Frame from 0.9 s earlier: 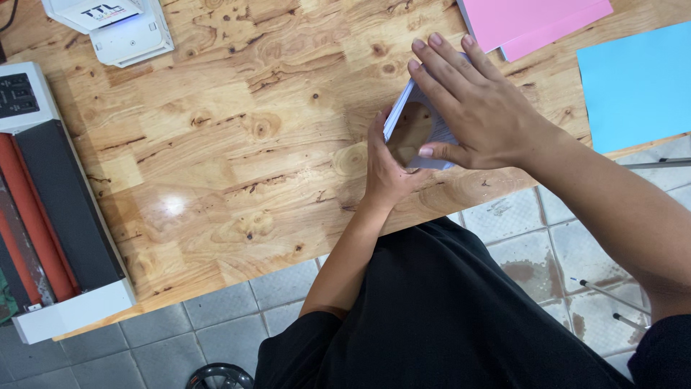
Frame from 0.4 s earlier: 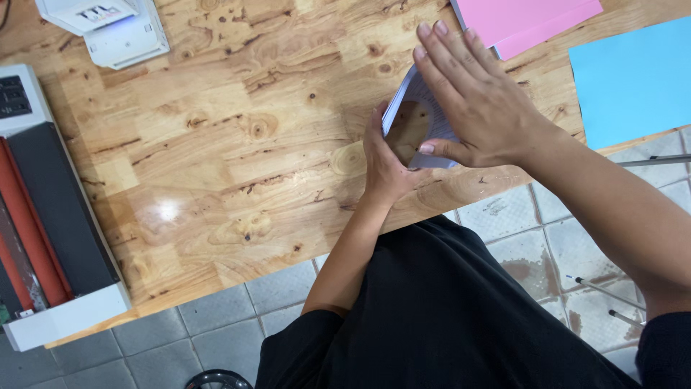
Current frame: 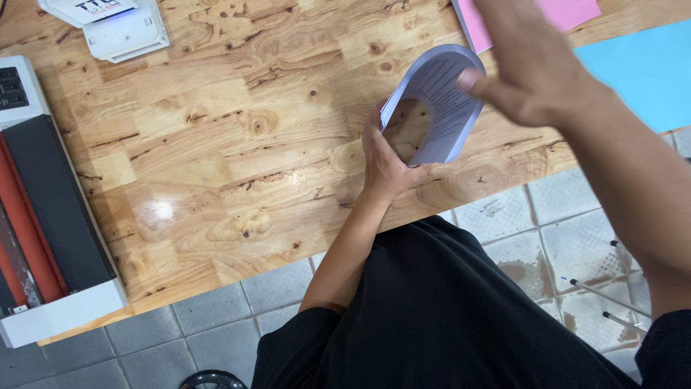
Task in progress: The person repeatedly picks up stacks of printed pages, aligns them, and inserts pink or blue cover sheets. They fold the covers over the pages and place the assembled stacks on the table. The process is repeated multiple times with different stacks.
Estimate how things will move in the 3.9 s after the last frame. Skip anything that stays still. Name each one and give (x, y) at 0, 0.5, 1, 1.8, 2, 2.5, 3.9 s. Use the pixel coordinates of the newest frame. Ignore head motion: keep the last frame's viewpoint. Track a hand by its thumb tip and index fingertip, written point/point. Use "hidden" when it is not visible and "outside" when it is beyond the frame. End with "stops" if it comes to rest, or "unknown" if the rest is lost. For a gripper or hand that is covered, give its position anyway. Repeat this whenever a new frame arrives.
stack of printed white pages: (441, 95) (435, 96) (444, 95) (427, 56) (428, 90) (421, 88) (384, 75)
left hand: (436, 159)/(378, 106) (435, 159)/(377, 108) (437, 158)/(375, 107) (367, 89)/(361, 72) (378, 101)/(362, 80) (364, 113)/(347, 89) (407, 138)/(318, 99)
right hand: (451, 86)/outside (421, 124)/(429, 29) unknown

